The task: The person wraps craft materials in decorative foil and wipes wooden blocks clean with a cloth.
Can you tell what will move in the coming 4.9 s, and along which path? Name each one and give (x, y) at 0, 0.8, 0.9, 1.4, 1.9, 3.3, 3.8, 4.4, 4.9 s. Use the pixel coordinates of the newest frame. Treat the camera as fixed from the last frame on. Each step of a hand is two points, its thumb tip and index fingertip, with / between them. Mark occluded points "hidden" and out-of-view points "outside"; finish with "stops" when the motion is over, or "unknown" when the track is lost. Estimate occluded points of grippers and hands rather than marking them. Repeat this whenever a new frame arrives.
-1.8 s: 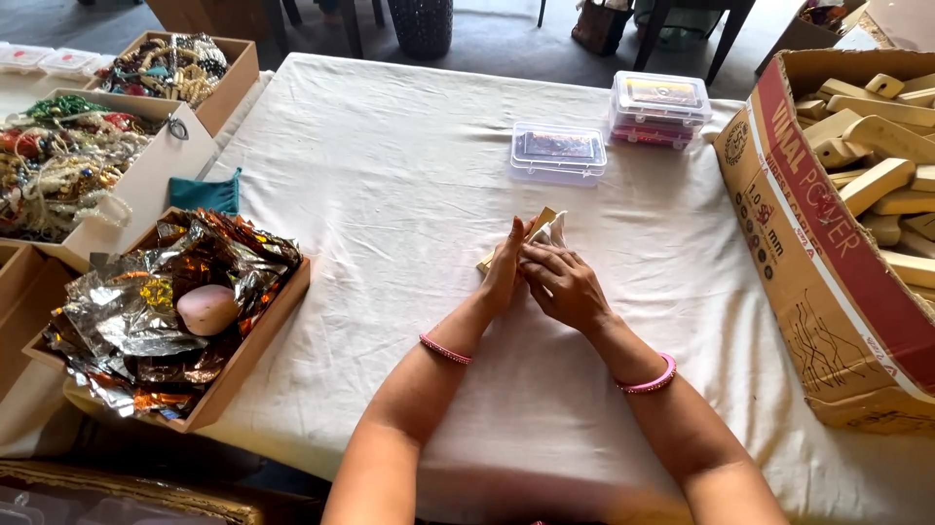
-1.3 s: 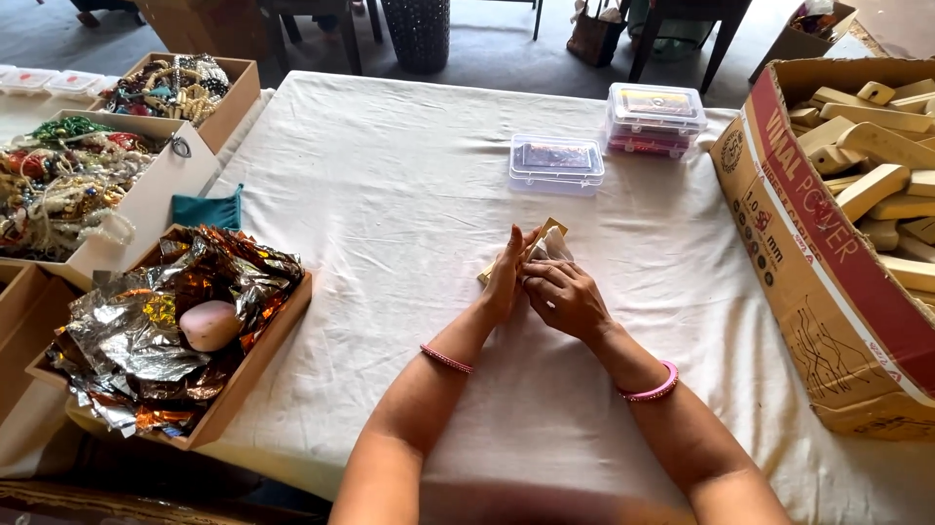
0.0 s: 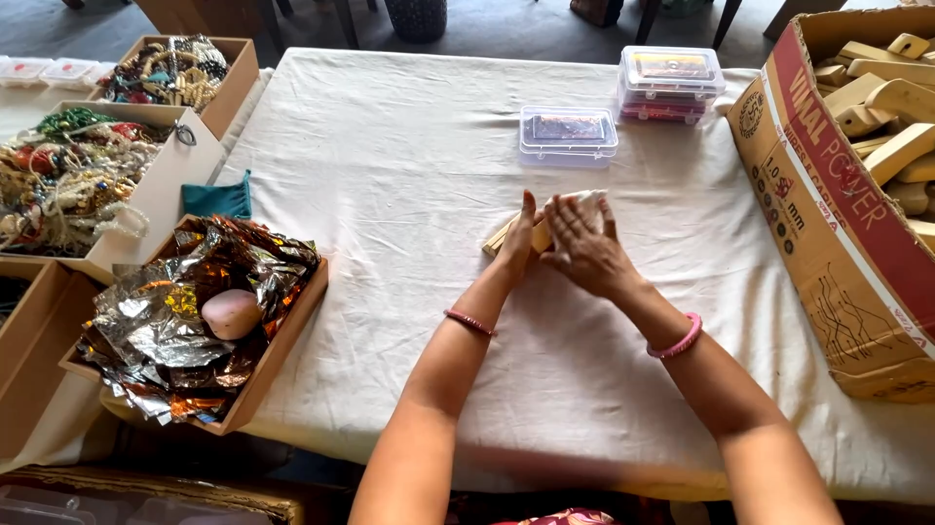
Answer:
white cloth: (584, 207) (593, 213) (575, 220) (556, 234) (560, 238) (597, 209) (586, 210) (581, 226) (553, 239)
wooden block: (541, 235) (546, 236) (538, 243) (549, 217) (554, 219) (569, 247) (565, 245) (551, 236) (551, 229)
left hand: (521, 193)/(558, 202) (524, 205)/(557, 214) (525, 203)/(559, 213) (513, 199)/(554, 201) (514, 202)/(555, 205) (572, 234)/(585, 222) (552, 218)/(577, 220) (548, 217)/(562, 212) (519, 205)/(556, 203)
right hand: (539, 265)/(541, 214) (550, 258)/(570, 205) (540, 275)/(553, 219) (525, 297)/(519, 261) (526, 298)/(522, 256) (587, 231)/(597, 208) (589, 228)/(583, 209) (584, 236)/(579, 221) (568, 249)/(551, 238)

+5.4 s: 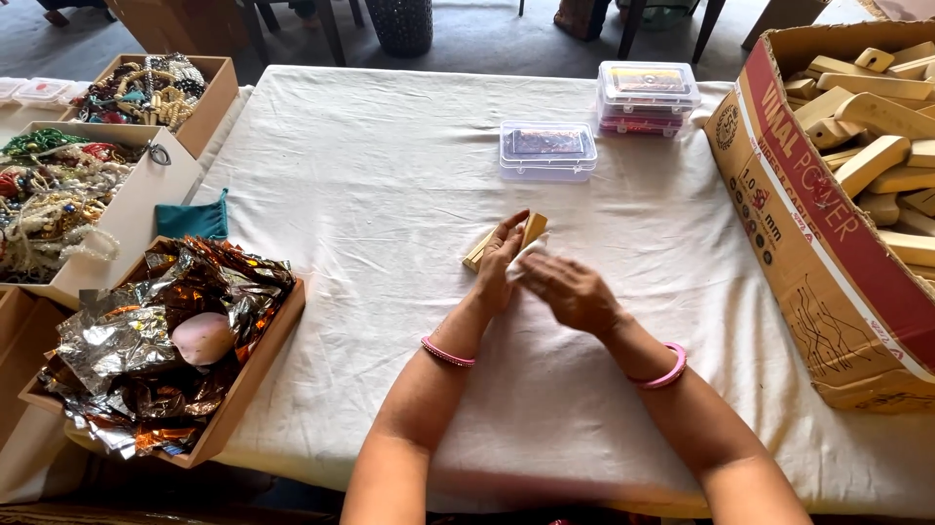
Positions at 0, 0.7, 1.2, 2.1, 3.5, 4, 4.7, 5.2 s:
white cloth: (526, 258) (568, 218) (566, 213) (558, 217) (573, 220) (559, 208) (568, 217) (560, 222)
wooden block: (530, 233) (522, 255) (528, 253) (528, 250) (540, 259) (523, 259) (595, 337) (595, 337)
wooden block: (479, 251) (479, 251) (479, 251) (479, 251) (479, 251) (479, 251) (499, 235) (530, 261)
left hand: (520, 230)/(529, 211) (502, 220)/(546, 229) (495, 219)/(544, 229) (517, 227)/(540, 236) (546, 245)/(553, 229) (525, 236)/(540, 218) (512, 246)/(499, 219) (526, 235)/(540, 217)
right hand: (545, 269)/(526, 260) (556, 246)/(556, 219) (562, 244)/(566, 214) (551, 250)/(551, 221) (576, 243)/(574, 214) (547, 261)/(559, 217) (577, 231)/(574, 222) (544, 261)/(540, 236)

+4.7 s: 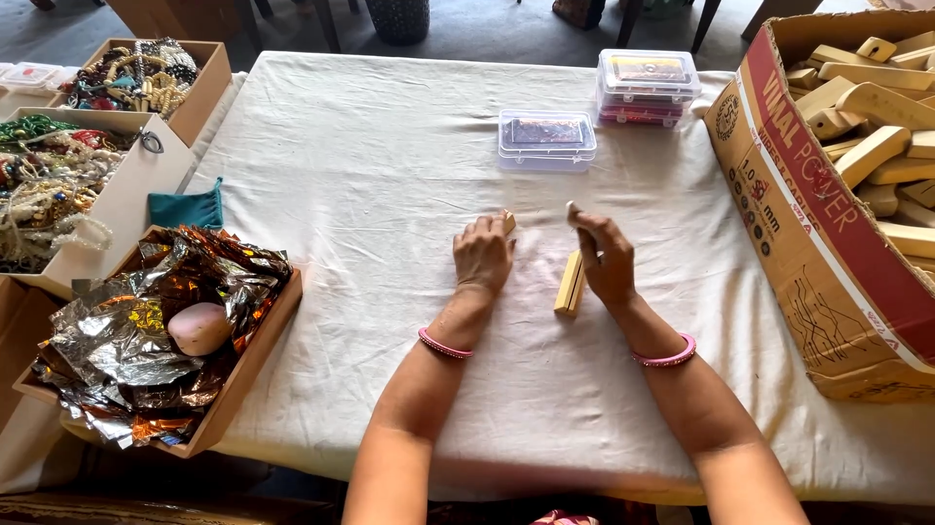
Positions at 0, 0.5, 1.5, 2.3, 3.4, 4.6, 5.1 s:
white cloth: (573, 210) (565, 214) (595, 217) (552, 219) (578, 207) (568, 220) (528, 254)
wooden block: (504, 226) (534, 252) (580, 267) (536, 231) (543, 250) (548, 229) (528, 225)
left hand: (516, 239)/(503, 211) (530, 228)/(545, 210) (586, 288)/(569, 243) (526, 223)/(541, 209) (533, 220)/(551, 217) (551, 236)/(551, 216) (517, 220)/(536, 217)
right hand: (581, 224)/(579, 214) (547, 254)/(544, 228) (603, 218)/(602, 206) (545, 254)/(541, 226) (555, 245)/(554, 220) (567, 247)/(567, 222) (527, 287)/(525, 264)

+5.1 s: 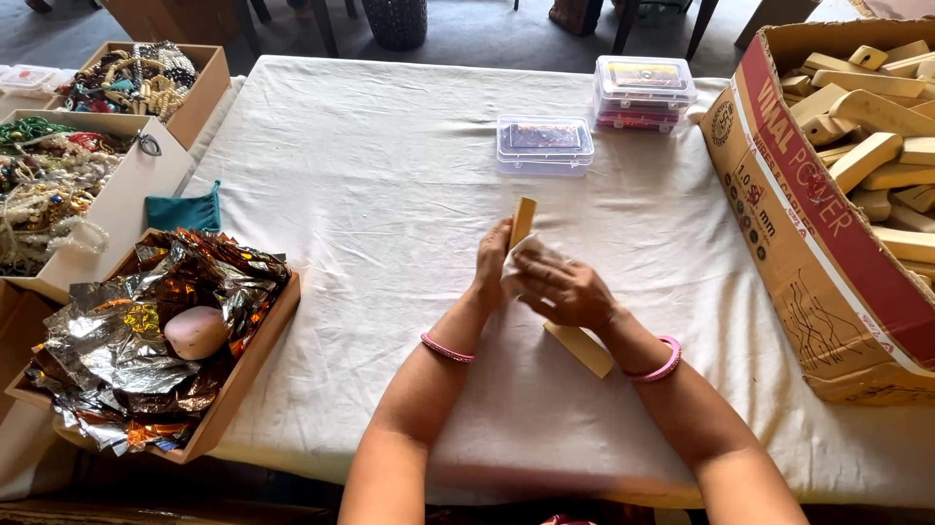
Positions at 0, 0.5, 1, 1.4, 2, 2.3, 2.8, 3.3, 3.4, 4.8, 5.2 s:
white cloth: (522, 258) (516, 264) (539, 219) (528, 227) (556, 216) (546, 221) (555, 214) (547, 223) (524, 249) (535, 235) (569, 223)
wooden block: (522, 229) (505, 228) (522, 235) (520, 226) (526, 252) (520, 254) (530, 249) (532, 236) (522, 225) (552, 224) (547, 236)
left hand: (511, 224)/(530, 221) (492, 219)/(516, 221) (502, 220)/(536, 221) (506, 225)/(520, 202) (533, 230)/(542, 210) (501, 219)/(535, 216) (488, 216)/(525, 202) (502, 217)/(546, 216) (484, 216)/(518, 206) (494, 216)/(539, 212) (553, 240)/(546, 217)
right hand: (522, 291)/(519, 268) (525, 282)/(512, 274) (528, 277)/(526, 243) (519, 291)/(516, 259) (543, 259)/(538, 233) (532, 266)/(523, 241) (527, 274)/(531, 231) (532, 273)/(531, 236) (520, 296)/(512, 263) (532, 266)/(519, 247) (577, 230)/(572, 216)

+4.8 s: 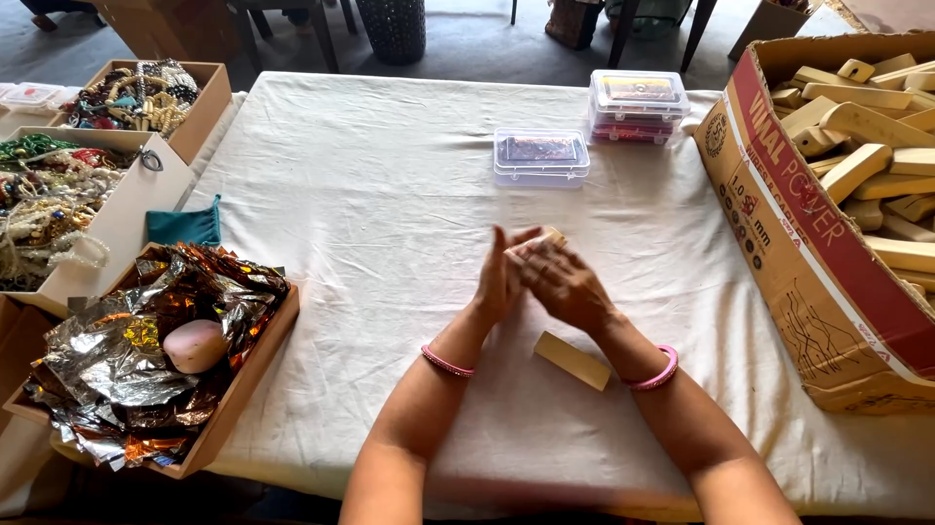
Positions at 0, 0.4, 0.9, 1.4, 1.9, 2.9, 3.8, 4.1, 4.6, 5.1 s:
white cloth: (527, 249) (561, 238) (511, 258) (513, 273) (583, 236) (510, 262) (507, 285) (523, 260) (509, 271) (512, 273)
wooden block: (571, 360) (571, 360) (571, 360) (571, 360) (570, 362) (517, 241) (507, 245) (523, 246) (520, 245) (513, 244)
wooden block: (544, 241) (539, 252) (523, 230) (521, 238) (488, 254) stops
left hand: (487, 231)/(531, 226) (546, 254)/(539, 231) (500, 230)/(524, 221) (500, 238)/(516, 223) (577, 368)/(596, 332) (469, 231)/(516, 220) (489, 233)/(506, 214) (519, 255)/(523, 226) (480, 233)/(520, 227) (497, 236)/(518, 228)
right hand: (525, 280)/(512, 262) (569, 244)/(564, 231) (525, 276)/(515, 252) (515, 302)/(511, 270) (617, 222)/(591, 220) (504, 304)/(496, 274) (507, 315)/(500, 290) (525, 287)/(528, 248) (509, 308)/(506, 269) (516, 299)/(510, 275)

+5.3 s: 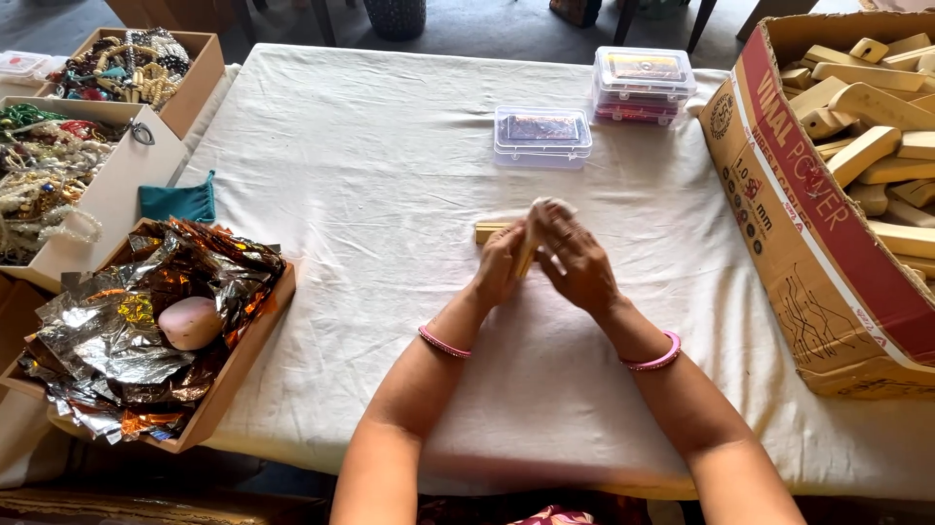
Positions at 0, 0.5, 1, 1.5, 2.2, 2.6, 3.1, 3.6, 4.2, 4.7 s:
white cloth: (549, 210) (550, 213) (554, 218) (559, 215) (592, 217) (588, 208) (588, 208) (578, 215) (537, 251) (534, 237)
wooden block: (524, 248) (524, 250) (533, 250) (538, 225) (489, 224) (496, 228) (505, 232) (521, 241) (523, 222) (519, 208)
wooden block: (495, 232) (495, 232) (495, 232) (495, 232) (515, 235) (526, 236) (519, 228) (544, 237) (536, 222) (534, 207)
left hand: (521, 228)/(539, 220) (527, 221)/(537, 201) (545, 232)/(546, 210) (537, 224)/(537, 203) (478, 208)/(478, 190) (486, 209)/(495, 201) (494, 214)/(504, 197) (512, 217)/(516, 199) (508, 210)/(527, 193) (502, 209)/(534, 199)
right hand: (530, 257)/(529, 228) (539, 246)/(530, 228) (561, 233)/(554, 212) (575, 229)/(569, 211) (531, 244)/(533, 209) (535, 244)/(548, 229) (539, 246)/(537, 231) (575, 223)/(585, 214) (525, 275)/(529, 271) (530, 262)/(519, 252)

